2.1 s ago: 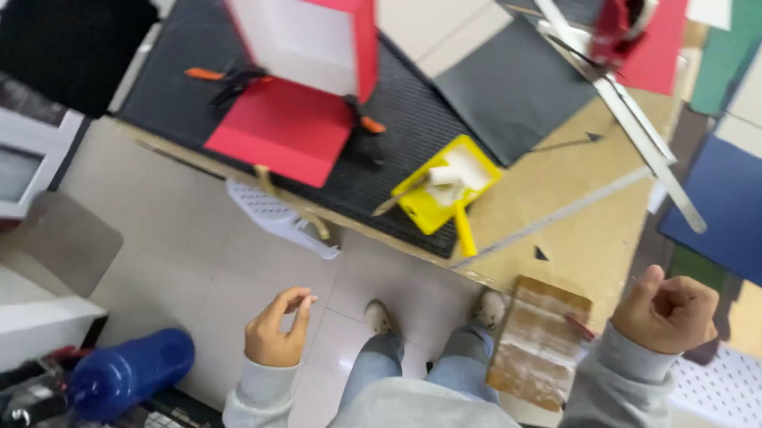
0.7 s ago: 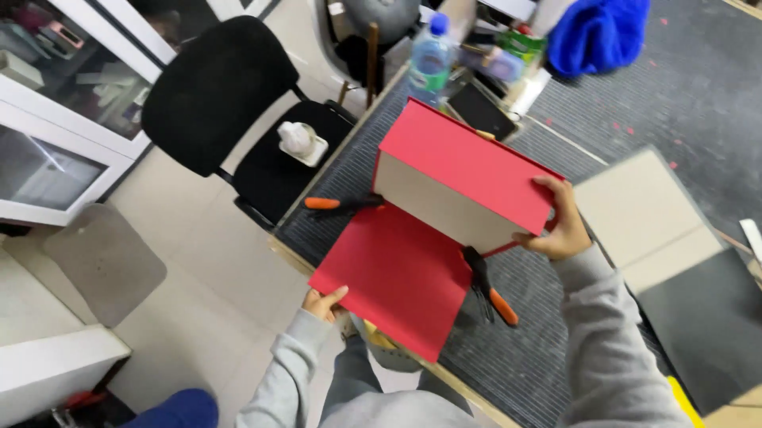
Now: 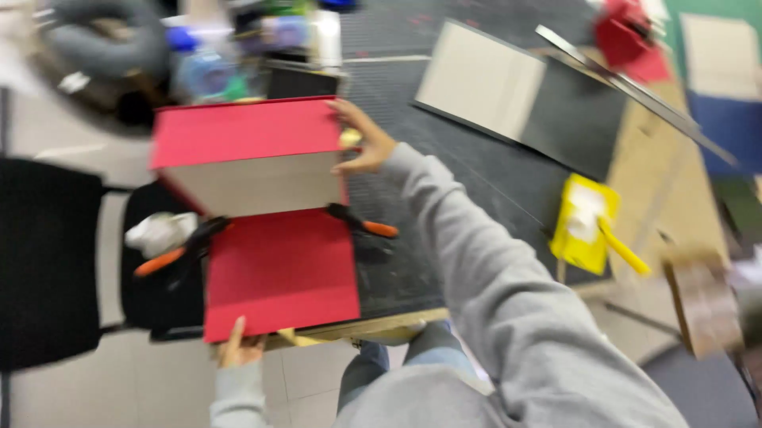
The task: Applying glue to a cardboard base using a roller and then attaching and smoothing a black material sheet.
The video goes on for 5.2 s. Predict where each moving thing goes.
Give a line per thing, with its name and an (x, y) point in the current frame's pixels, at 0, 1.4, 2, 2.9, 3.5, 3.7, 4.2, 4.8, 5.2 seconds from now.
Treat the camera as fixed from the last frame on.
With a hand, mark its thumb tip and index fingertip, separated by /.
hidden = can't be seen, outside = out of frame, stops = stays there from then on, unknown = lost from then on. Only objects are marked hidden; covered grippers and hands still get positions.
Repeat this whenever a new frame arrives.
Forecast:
red box with clamps attached: (262, 208) (260, 237) stops
yellow glue tray: (585, 224) (641, 217) (683, 188) (683, 188) (683, 188) (683, 188) (683, 188) (690, 191) (709, 191)
glue roller with yellow handle: (607, 235) (637, 235) (696, 205) (696, 205) (696, 205) (696, 205) (696, 205) (666, 206) (680, 222)
black square sheet: (574, 117) (574, 117) (574, 117) (494, 198) (476, 245) (453, 178) (445, 85) (482, 81) (482, 81)
three-panel cardboard base with black border: (506, 90) (506, 90) (508, 97) (485, 116) (490, 147) (507, 170) (490, 158) stops
left hand: (244, 318)/(233, 311) (602, 226)/(598, 214) (536, 122)/(512, 104) (449, 189)/(456, 154) (435, 212)/(428, 204) (408, 153)/(399, 152) (416, 113)/(384, 116) (632, 219)/(615, 209) (652, 227)/(637, 223)
right hand: (335, 173)/(330, 104) (634, 264)/(633, 246) (726, 226)/(742, 210) (577, 173)/(587, 163) (569, 199)/(591, 196) (556, 222)/(577, 225) (724, 234)/(752, 221) (685, 223)/(679, 215) (692, 245)/(689, 228)

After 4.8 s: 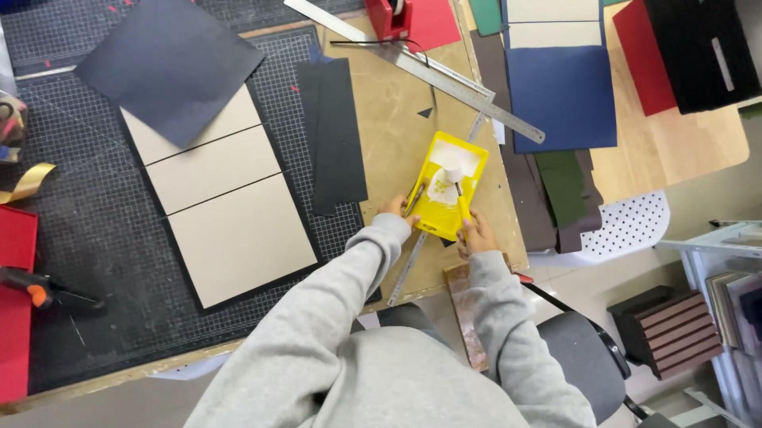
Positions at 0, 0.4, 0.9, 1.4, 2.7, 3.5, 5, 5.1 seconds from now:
glue roller with yellow handle: (460, 195) (461, 216) (453, 185) (459, 221) (460, 186) (471, 216) (313, 261) (303, 250)
left hand: (420, 214)/(409, 202) (426, 226)/(419, 220) (426, 225)/(419, 220) (424, 226)/(417, 221) (426, 228)/(419, 223) (428, 227)/(422, 221) (281, 336)/(265, 288) (281, 335)/(264, 288)
right hand: (466, 217)/(468, 206) (460, 246)/(464, 224) (452, 210)/(454, 188) (461, 248)/(460, 227) (462, 206)/(464, 191) (477, 237)/(477, 221) (313, 293)/(314, 271) (300, 279)/(301, 257)

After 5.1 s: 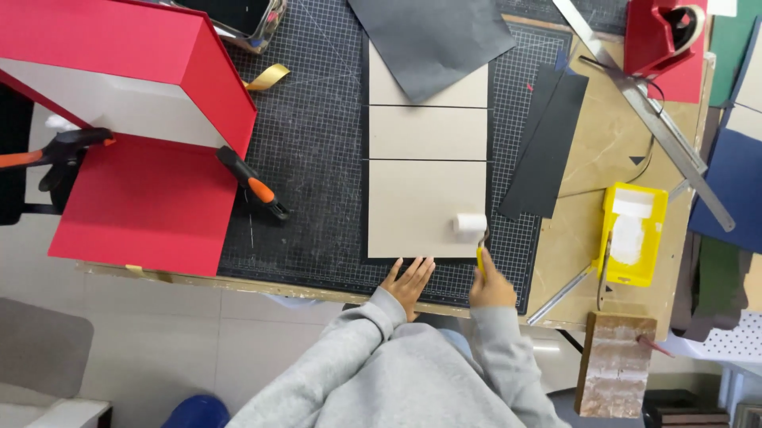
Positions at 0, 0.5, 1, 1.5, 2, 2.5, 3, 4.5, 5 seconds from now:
glue roller with yellow handle: (480, 244) (481, 246) (482, 235) (486, 229) (486, 241) (487, 267) (486, 271) (511, 156) (447, 155)
left hand: (415, 310)/(435, 265) (418, 290)/(436, 262) (421, 295)/(435, 263) (417, 309)/(434, 264) (419, 304)/(434, 261) (419, 303)/(436, 261) (417, 307)/(435, 261) (428, 293)/(414, 249) (427, 289)/(416, 249)
right hand: (477, 271)/(481, 251) (477, 275)/(482, 254) (481, 264)/(486, 244) (483, 258)/(490, 238) (483, 274)/(490, 254) (481, 299)/(489, 278) (481, 303)/(488, 282) (533, 165)/(525, 152) (470, 156)/(455, 148)

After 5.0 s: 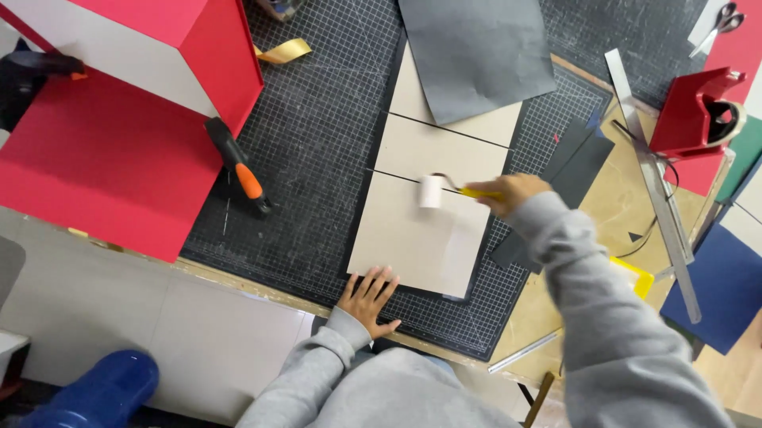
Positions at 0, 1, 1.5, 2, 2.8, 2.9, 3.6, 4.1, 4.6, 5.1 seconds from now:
yellow glue tray: (632, 278) (632, 278) (632, 278) (616, 314) (626, 317) (630, 320) (607, 295) stops
glue roller with yellow handle: (455, 190) (470, 187) (639, 379) (596, 347) (633, 312) (651, 327) (449, 267) (454, 222) (513, 226) (435, 185)
left hand: (400, 320)/(400, 278) (397, 322)/(398, 280) (416, 320)/(427, 295) (576, 356)/(576, 352) (580, 350)/(575, 348) (585, 352)/(585, 351) (387, 347)/(409, 293) (364, 320)/(404, 295) (372, 313)/(402, 291) (373, 310)/(401, 290)
right hand: (479, 199)/(466, 185) (498, 199)/(484, 185) (631, 411)/(643, 395) (590, 369)/(598, 357) (630, 340)/(637, 328) (646, 357)/(658, 343) (436, 296)/(444, 276) (441, 247)/(454, 227) (528, 255)/(532, 227) (459, 199)/(448, 182)

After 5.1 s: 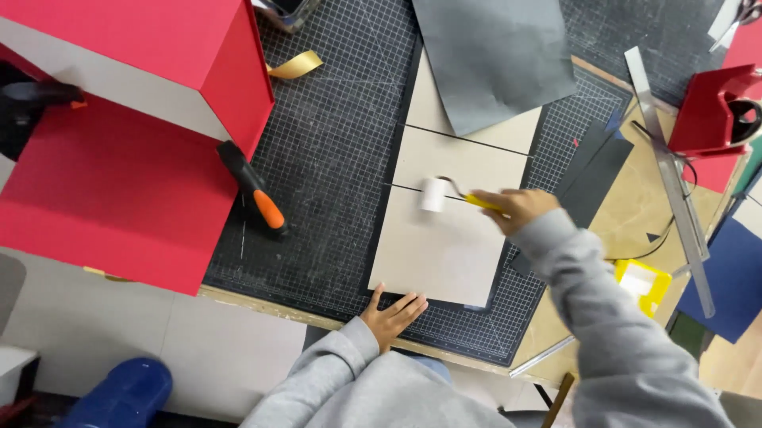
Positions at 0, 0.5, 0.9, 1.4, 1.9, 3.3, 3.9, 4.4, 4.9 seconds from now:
glue roller with yellow handle: (460, 196) (434, 191) (441, 195) (425, 192) (436, 194) (536, 216) (547, 218) (492, 302) (496, 275)
left hand: (398, 322)/(427, 304) (405, 318)/(428, 309) (404, 329)/(429, 311) (408, 327)/(427, 313) (404, 323)/(427, 311) (386, 333)/(433, 309) (392, 328)/(438, 311) (389, 333)/(433, 307) (397, 332)/(434, 304)
right hand: (485, 211)/(473, 193) (459, 206)/(442, 189) (467, 209)/(449, 192) (453, 206)/(437, 192) (464, 204)/(447, 193) (564, 231)/(551, 215) (544, 255)/(557, 226) (480, 338)/(490, 313) (484, 308)/(496, 279)

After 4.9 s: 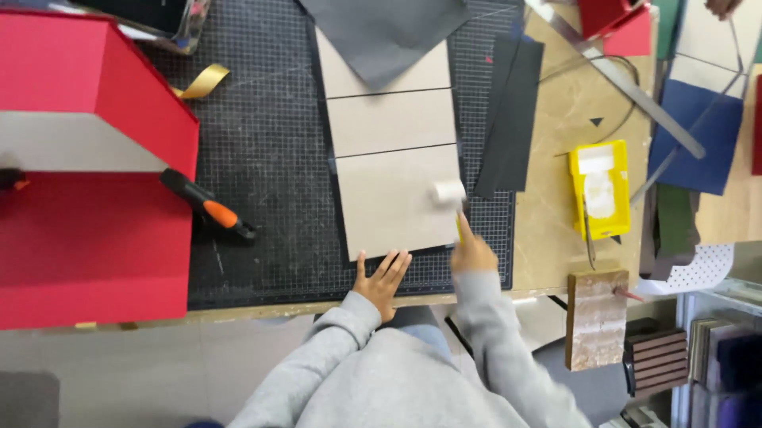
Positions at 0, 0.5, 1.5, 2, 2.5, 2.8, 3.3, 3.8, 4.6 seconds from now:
glue roller with yellow handle: (458, 210) (595, 253) (626, 227) (618, 237) (635, 198) (566, 207) (402, 257) (392, 215) (366, 266)
left hand: (391, 298)/(411, 257) (430, 299)/(427, 256) (589, 239)/(596, 239) (587, 241)/(591, 243) (586, 242)/(588, 248) (513, 287)/(534, 261) (376, 301)/(391, 272) (388, 294)/(391, 274) (380, 290)/(390, 276)
right hand: (459, 244)/(460, 215) (589, 281)/(601, 266) (630, 253)/(634, 236) (623, 258)/(621, 243) (641, 229)/(646, 210) (574, 247)/(579, 219) (407, 283)/(407, 262) (394, 239)/(397, 221) (373, 292)/(375, 270)

